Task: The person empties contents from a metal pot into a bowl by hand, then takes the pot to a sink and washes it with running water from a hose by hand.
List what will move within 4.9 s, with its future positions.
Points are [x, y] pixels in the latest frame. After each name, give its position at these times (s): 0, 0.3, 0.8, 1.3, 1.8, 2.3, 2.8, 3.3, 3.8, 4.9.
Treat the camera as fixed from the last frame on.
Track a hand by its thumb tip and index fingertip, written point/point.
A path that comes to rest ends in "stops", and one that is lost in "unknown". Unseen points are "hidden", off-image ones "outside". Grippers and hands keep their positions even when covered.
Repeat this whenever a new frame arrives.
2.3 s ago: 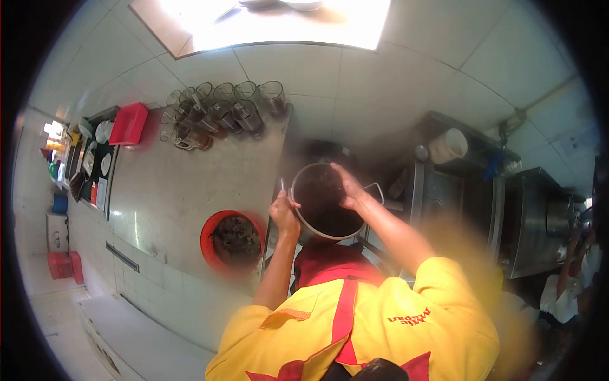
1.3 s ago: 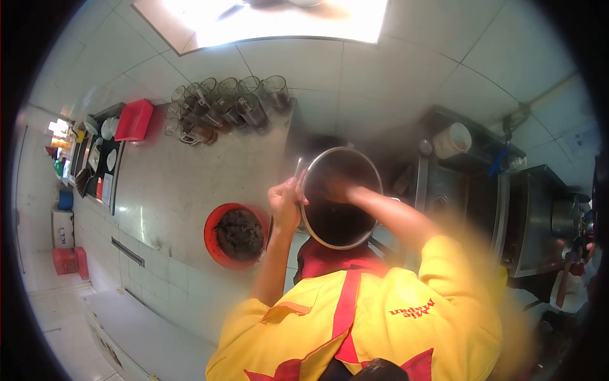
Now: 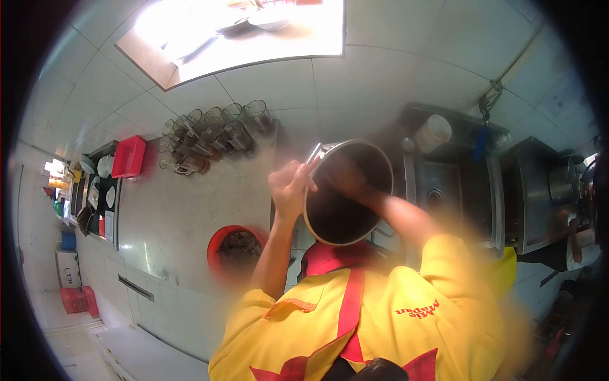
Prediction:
large metal pot: [347, 192] [352, 192] [349, 192] [337, 189] [318, 199] [318, 207] [361, 206] [376, 202] [369, 200] [313, 204]
thin white stick: [313, 154] [316, 158] [315, 162] [295, 162] [266, 185] [270, 192] hidden hidden hidden [262, 191]
left hand: [303, 165]/[306, 185] [307, 171]/[313, 189] [308, 176]/[317, 192] [289, 176]/[300, 193] [263, 191]/[271, 202] [267, 198]/[277, 211] [298, 183]/[299, 205] [320, 174]/[322, 200] [316, 182]/[319, 205] [259, 201]/[266, 212]
right hand: [327, 178]/[328, 160] [332, 191]/[339, 178] [310, 193]/[302, 197] [299, 174]/[300, 175] [330, 136]/[313, 148] [315, 155]/[318, 157] [325, 197]/[331, 174] [321, 201]/[326, 200] [308, 193]/[307, 197] [334, 142]/[331, 154]

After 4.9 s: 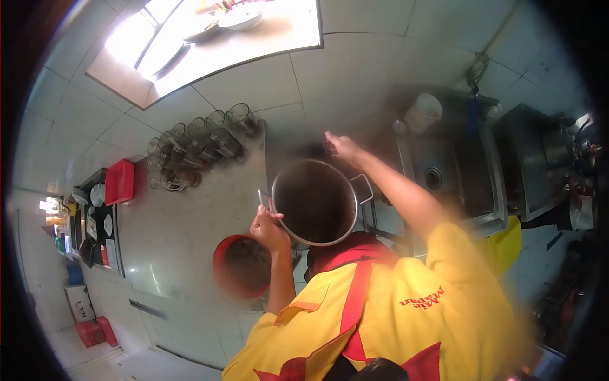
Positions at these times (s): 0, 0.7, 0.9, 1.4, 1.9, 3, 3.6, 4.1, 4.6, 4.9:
large metal pot: [314, 203] [312, 195] [313, 192] [332, 193] [330, 190] [448, 213] [489, 302] [517, 231] [487, 181] [485, 174]
thin white stick: [261, 197] [262, 184] [262, 183] hidden hidden [406, 162] hidden hidden hidden hidden
left hand: [258, 208]/[268, 218] [264, 191]/[275, 202] [264, 187]/[276, 194] [273, 187]/[282, 187] [284, 207]/[288, 205] [394, 175]/[394, 189] [506, 256]/[496, 266] [499, 185]/[495, 191] [449, 143]/[454, 151] [449, 131]/[460, 139]
right hand: [326, 135]/[324, 147] [321, 203]/[335, 205] [330, 210]/[348, 205] [321, 171]/[333, 162] [297, 176]/[301, 163] [426, 254]/[425, 241] [476, 314]/[481, 300] [518, 246]/[518, 239] [512, 144]/[510, 135] [470, 102]/[471, 87]

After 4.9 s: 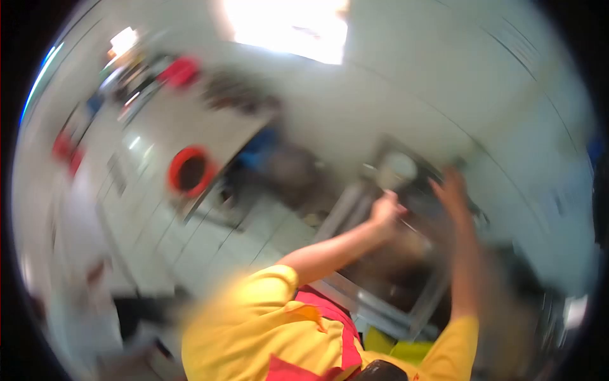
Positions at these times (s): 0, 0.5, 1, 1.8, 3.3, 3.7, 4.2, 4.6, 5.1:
large metal pot: [404, 255] [418, 251] [415, 256] [412, 257] [404, 264] [407, 262] [413, 262] stops
blue water hose: [440, 204] [440, 204] [440, 204] [440, 204] [440, 204] [440, 204] [444, 191] [441, 193] [438, 199]
left hand: [390, 189]/[400, 206] [396, 195]/[404, 207] [400, 200]/[406, 212] [410, 210]/[411, 226] [407, 214]/[405, 227] [407, 213]/[405, 226] [406, 213]/[408, 223] [403, 211]/[406, 219] [402, 209]/[403, 217]
right hand: [433, 181]/[446, 170] [444, 168]/[453, 160] [443, 173]/[450, 163] [410, 222]/[405, 223] [409, 229]/[407, 227] [419, 222]/[415, 219] [433, 200]/[434, 203] [429, 198]/[430, 203] [428, 198]/[424, 205]

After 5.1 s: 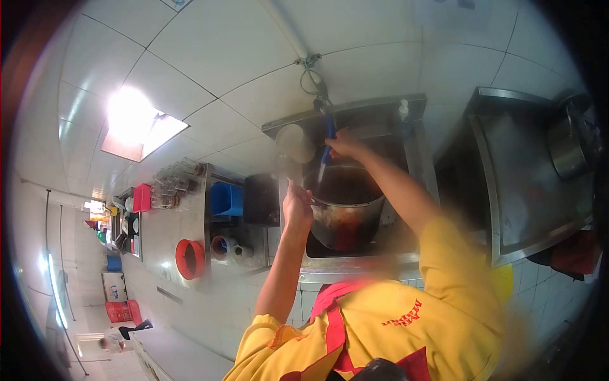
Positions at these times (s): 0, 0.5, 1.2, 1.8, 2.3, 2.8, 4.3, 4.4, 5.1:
large metal pot: [344, 208] [341, 206] [336, 213] [340, 227] [325, 226] [299, 232] [344, 206] [343, 208] [288, 223]
left hand: [291, 181]/[295, 187] [287, 182]/[292, 189] [286, 187]/[294, 194] [289, 185]/[299, 187] [311, 154]/[318, 157] [227, 177]/[234, 189] [333, 176]/[324, 175] [333, 177]/[323, 177] [276, 221]/[271, 225]
right hand: [326, 141]/[333, 149] [327, 141]/[333, 150] [337, 140]/[349, 142] [351, 215]/[363, 213] [358, 186]/[358, 202] [326, 214]/[342, 210] [380, 168]/[373, 171] [374, 169]/[371, 173] [374, 188]/[375, 183]

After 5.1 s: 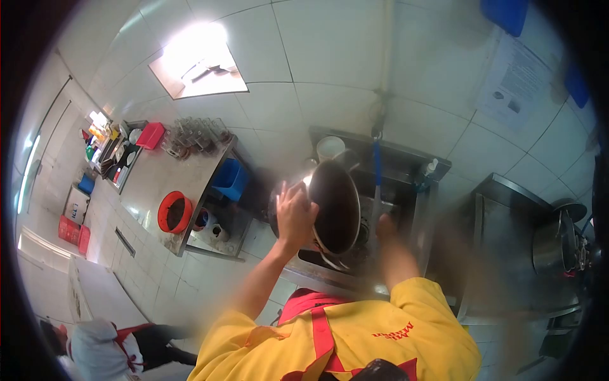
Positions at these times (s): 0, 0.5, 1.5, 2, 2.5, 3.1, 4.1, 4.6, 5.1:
large metal pot: [322, 210] [284, 211] [272, 205] [271, 205] [281, 206] [284, 207] [291, 209] [281, 207] [313, 229]
left hand: [312, 204]/[305, 206] [295, 223]/[293, 212] [291, 224]/[286, 226] [291, 222]/[284, 227] [297, 219]/[291, 222] [296, 217]/[289, 220] [279, 211]/[273, 217] [243, 202]/[242, 210] [273, 216]/[271, 220]
right hand: [380, 221]/[381, 218] [389, 186]/[392, 186] [336, 161]/[332, 158] [339, 126]/[343, 128] [309, 204]/[307, 201] [293, 187]/[285, 185] [293, 225]/[296, 224] [335, 149]/[340, 149] [380, 228]/[378, 225]

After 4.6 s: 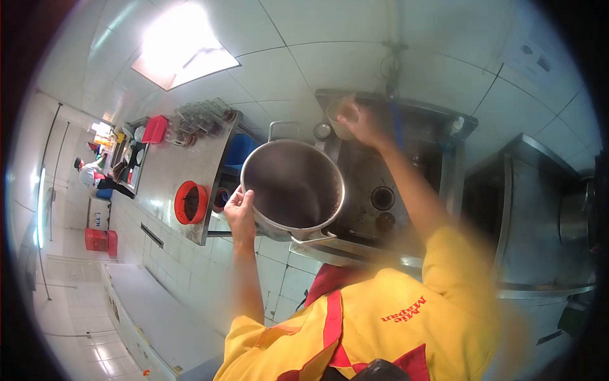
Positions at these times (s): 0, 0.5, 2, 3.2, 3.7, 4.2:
large metal pot: [292, 189] [329, 210] [394, 206] [392, 186] [390, 190] [383, 205]
left hand: [250, 191]/[250, 199] [284, 200]/[283, 205] [374, 184]/[372, 191] [367, 172]/[365, 180] [363, 176]/[362, 185] [349, 196]/[349, 201]
right hand: [345, 116]/[350, 115] [404, 192]/[402, 189] [389, 136]/[398, 139] [395, 142]/[404, 148] [402, 133]/[409, 131] [407, 187]/[408, 188]

